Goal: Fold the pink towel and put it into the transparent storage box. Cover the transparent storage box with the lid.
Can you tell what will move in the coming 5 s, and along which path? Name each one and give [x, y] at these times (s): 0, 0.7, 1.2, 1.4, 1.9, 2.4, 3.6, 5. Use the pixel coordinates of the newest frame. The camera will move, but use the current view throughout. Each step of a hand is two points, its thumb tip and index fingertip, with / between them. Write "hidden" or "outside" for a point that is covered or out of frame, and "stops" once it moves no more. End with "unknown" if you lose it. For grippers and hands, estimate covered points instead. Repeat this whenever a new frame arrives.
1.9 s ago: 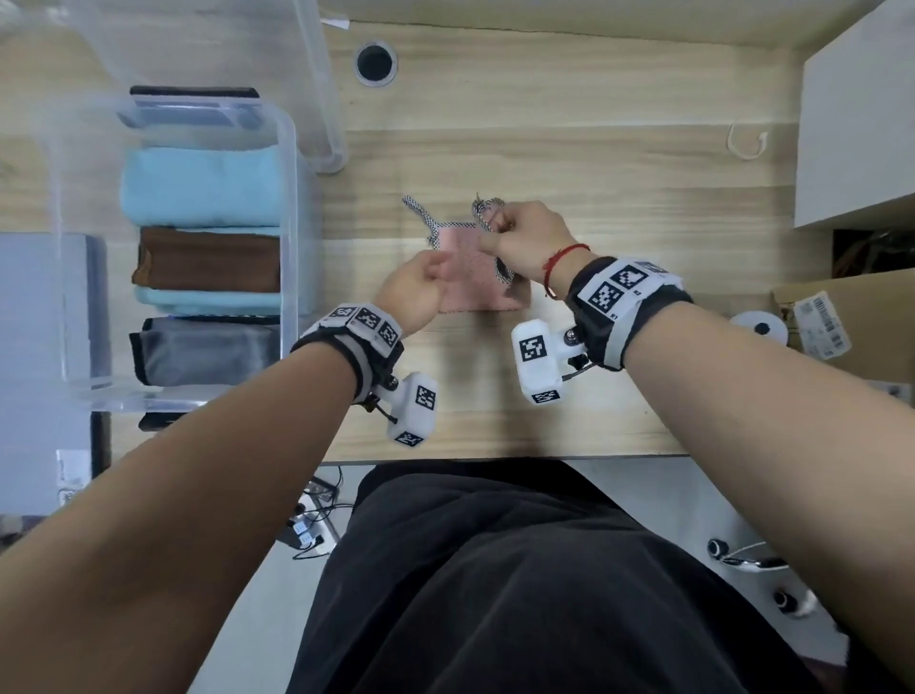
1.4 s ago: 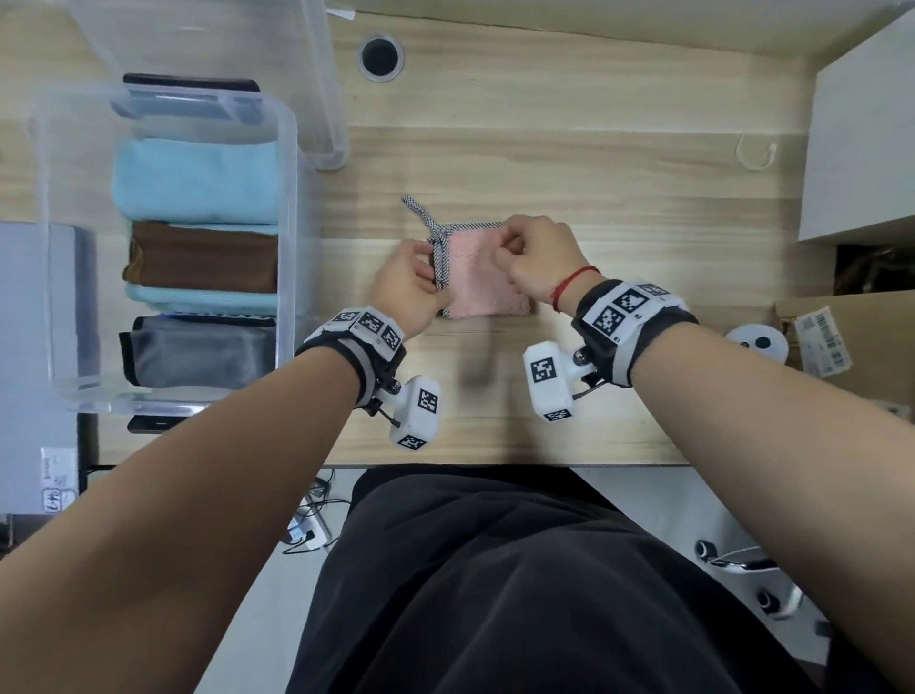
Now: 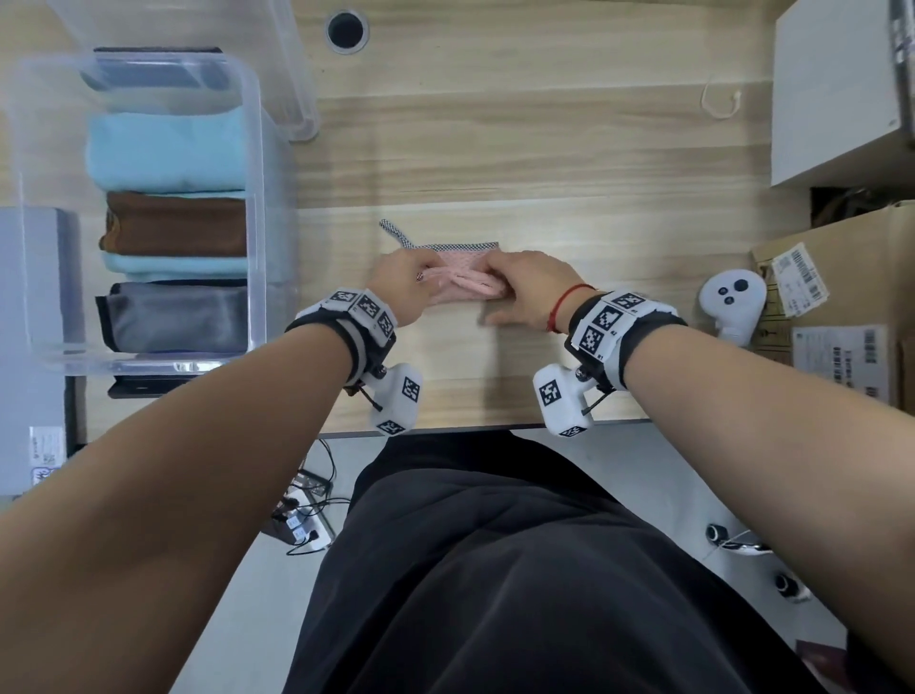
pink towel: [460, 273] [463, 273] [468, 280] [469, 283] [357, 208] [181, 143] [207, 158] [214, 146]
transparent plastic lid: [193, 36] [193, 36] [193, 36] [193, 36] [193, 36] [193, 36] [193, 36] outside
left hand: [440, 277]/[438, 267] [437, 256]/[416, 264] [435, 277]/[436, 256] [442, 276]/[441, 257] [302, 207]/[311, 188] [61, 99]/[54, 136] [113, 156]/[132, 162] outside
right hand: [481, 319]/[482, 275] [488, 249]/[501, 240] [491, 257]/[502, 250] [498, 261]/[503, 248] [386, 185]/[390, 179] [177, 99]/[190, 98] [208, 149]/[214, 152] outside

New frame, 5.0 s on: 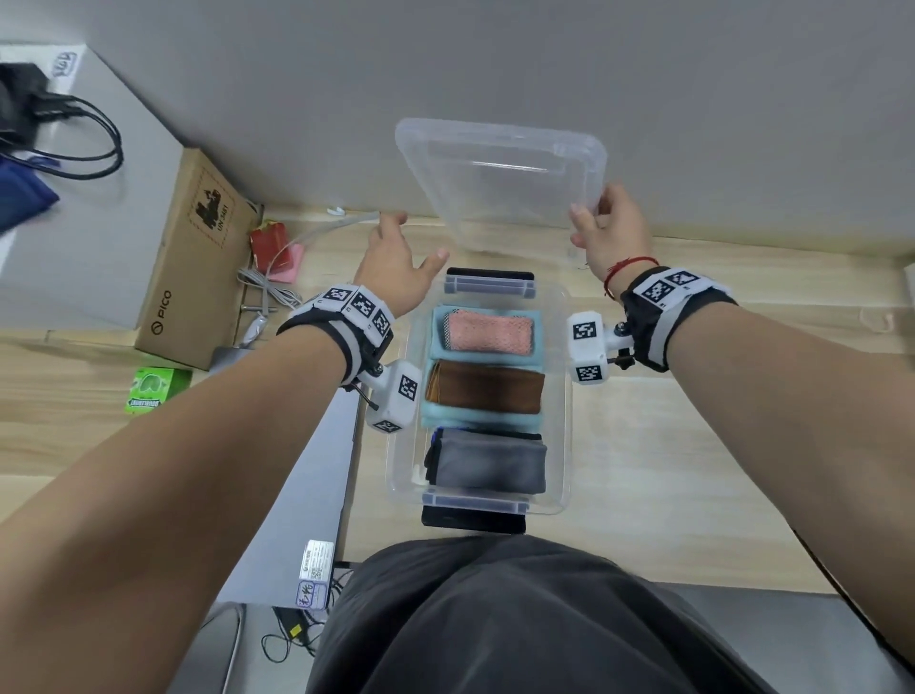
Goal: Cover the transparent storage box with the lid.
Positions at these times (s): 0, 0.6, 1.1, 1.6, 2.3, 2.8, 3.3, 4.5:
pink towel: [488, 332] [488, 332] [488, 332] [488, 332] [488, 332] [580, 368] stops
transparent plastic lid: [508, 186] [723, 260] [609, 346] [501, 380] [483, 378] [526, 396] [526, 395] [521, 387]
transparent storage box: [483, 398] [483, 398] [483, 398] [483, 398] [483, 398] [528, 404] stops
left hand: [444, 249]/[402, 220] [602, 338]/[555, 300] [529, 363]/[512, 366] [420, 378]/[408, 389] [399, 367]/[397, 354] [491, 321]/[506, 306] [490, 317]/[504, 311] [454, 420]/[419, 450]
right hand: [572, 202]/[586, 213] [851, 256]/[858, 274] [730, 326]/[716, 333] [585, 355]/[602, 384] [555, 353]/[588, 316] [593, 355]/[637, 345] [583, 361]/[633, 325] [589, 360]/[622, 359]

